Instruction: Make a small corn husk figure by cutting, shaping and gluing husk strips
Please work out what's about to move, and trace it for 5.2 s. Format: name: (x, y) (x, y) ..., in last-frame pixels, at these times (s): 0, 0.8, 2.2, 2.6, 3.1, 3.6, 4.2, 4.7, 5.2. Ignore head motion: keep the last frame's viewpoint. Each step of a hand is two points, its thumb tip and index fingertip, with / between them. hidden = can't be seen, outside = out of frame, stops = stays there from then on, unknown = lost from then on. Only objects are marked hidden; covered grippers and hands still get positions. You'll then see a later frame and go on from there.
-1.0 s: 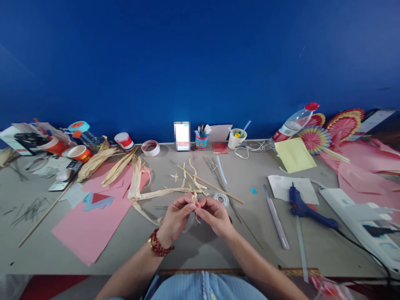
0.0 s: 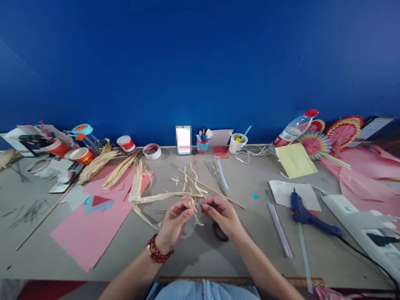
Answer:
small corn husk figure: (194, 209) (199, 218) (192, 202) (193, 203) (193, 203) (196, 204) stops
short corn husk piece: (177, 182) hidden (198, 199) (198, 202) (199, 202) stops
left hand: (193, 210)/(193, 213) (198, 217)/(196, 220) (191, 203)/(189, 205) (192, 204)/(192, 207) (193, 205)/(193, 205) stops
right hand: (204, 206)/(203, 210) (180, 181)/(178, 183) (201, 205)/(201, 203) (199, 207)/(201, 208) (201, 209)/(203, 209) stops

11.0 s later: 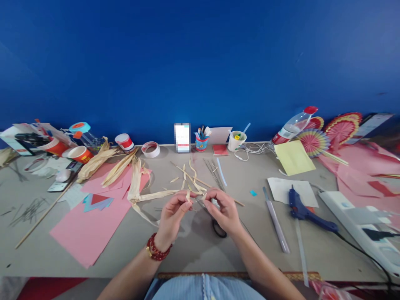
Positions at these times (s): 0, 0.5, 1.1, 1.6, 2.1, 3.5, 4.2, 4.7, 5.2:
small corn husk figure: (195, 199) (190, 201) (190, 206) (193, 208) (191, 206) (197, 209) (197, 211) (200, 216) (204, 213)
black-handled scissors: (217, 227) (217, 227) (217, 227) (216, 221) (225, 222) (211, 218) (222, 208) (217, 200) (211, 208)
left hand: (190, 202)/(190, 204) (188, 204)/(188, 205) (187, 210)/(188, 210) (189, 212)/(191, 212) (188, 211)/(191, 211) (194, 214)/(196, 214) (194, 216)/(196, 217) (198, 220)/(202, 222) (201, 214)/(203, 216)
right hand: (207, 200)/(207, 204) (200, 207)/(199, 211) (212, 207)/(206, 206) (223, 225)/(222, 221) (224, 226)/(226, 226) (211, 225)/(214, 226) (214, 220)/(217, 214) (206, 211)/(215, 203) (205, 216)/(212, 209)

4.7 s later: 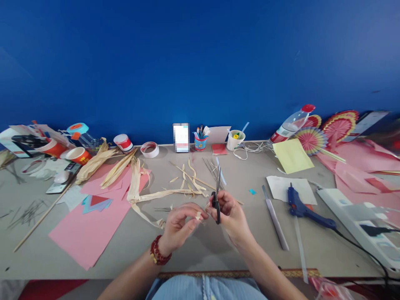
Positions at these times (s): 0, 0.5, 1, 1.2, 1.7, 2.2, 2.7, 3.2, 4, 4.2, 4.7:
small corn husk figure: (199, 216) (203, 212) (204, 214) (205, 214) (192, 203) (190, 200) stops
black-handled scissors: (216, 199) (210, 207) (210, 207) (210, 207) (210, 225) (210, 224) (209, 228) stops
left hand: (197, 220)/(202, 221) (201, 214)/(202, 215) (202, 216)/(203, 219) (203, 216)/(205, 219) (187, 208)/(192, 209) stops
right hand: (205, 210)/(214, 202) (204, 216)/(212, 208) (204, 216)/(211, 208) (204, 216)/(211, 208) (208, 231)/(213, 233) (206, 231)/(215, 233) (205, 233)/(216, 237) stops

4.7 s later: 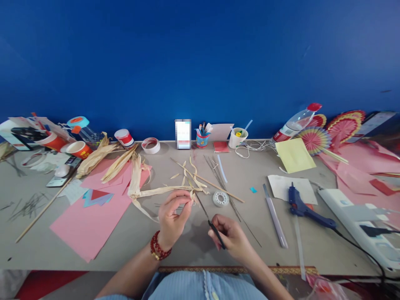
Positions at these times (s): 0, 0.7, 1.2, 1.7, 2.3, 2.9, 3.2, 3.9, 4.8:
small corn husk figure: (193, 196) (193, 196) (192, 195) (194, 200) (198, 202) (200, 204) (201, 205) (206, 205) (200, 203)
black-handled scissors: (211, 224) (217, 223) (213, 219) (215, 217) (214, 223) stops
left hand: (189, 203)/(192, 204) (190, 201)/(193, 203) (189, 199)/(192, 203) (192, 200)/(191, 202) (196, 203)/(195, 204) (199, 206)/(197, 209) (199, 206)/(198, 208) (204, 209)/(205, 213) (198, 204)/(200, 209)
right hand: (206, 228)/(218, 234) (210, 229)/(222, 233) (214, 228)/(221, 230) (223, 224)/(220, 219) (214, 216)/(206, 213) (209, 211)/(209, 206) (206, 211)/(205, 208) (214, 202)/(214, 204) (308, 216)/(303, 203)

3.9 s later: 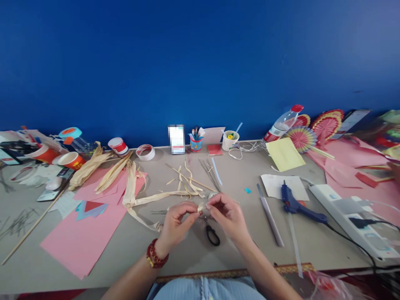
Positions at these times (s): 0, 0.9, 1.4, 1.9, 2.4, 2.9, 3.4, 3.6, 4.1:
small corn husk figure: (201, 209) (196, 207) (195, 205) stops
blue hot glue gun: (293, 205) (293, 205) (308, 197) (274, 210) (227, 227) (220, 233) stops
left hand: (199, 213)/(200, 217) (193, 209)/(195, 213) stops
right hand: (208, 205)/(209, 208) (302, 213)/(296, 201) (311, 207)/(309, 200) unknown

